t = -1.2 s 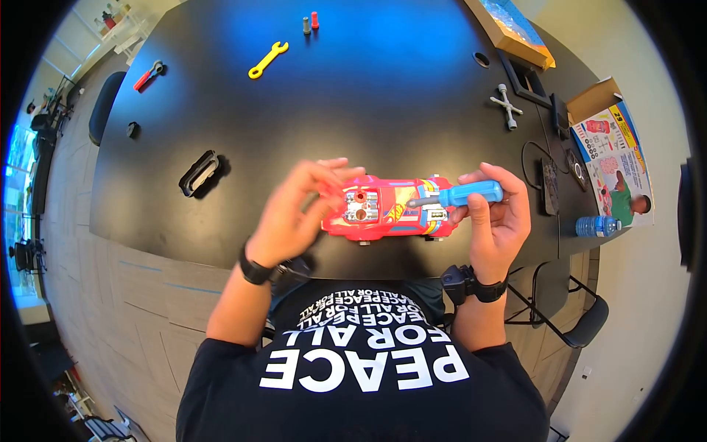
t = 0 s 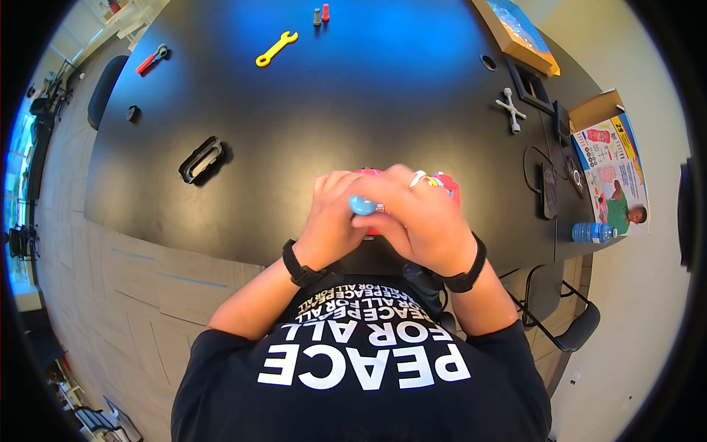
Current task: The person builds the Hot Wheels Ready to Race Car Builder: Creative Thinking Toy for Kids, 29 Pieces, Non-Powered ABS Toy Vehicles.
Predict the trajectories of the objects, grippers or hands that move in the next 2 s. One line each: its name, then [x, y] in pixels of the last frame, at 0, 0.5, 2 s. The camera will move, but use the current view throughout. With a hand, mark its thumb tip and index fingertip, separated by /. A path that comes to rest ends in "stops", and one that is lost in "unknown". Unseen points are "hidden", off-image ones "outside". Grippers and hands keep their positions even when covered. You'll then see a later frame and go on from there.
right hand: [361, 224]/[358, 198] [380, 210]/[393, 192] [388, 211]/[390, 201]

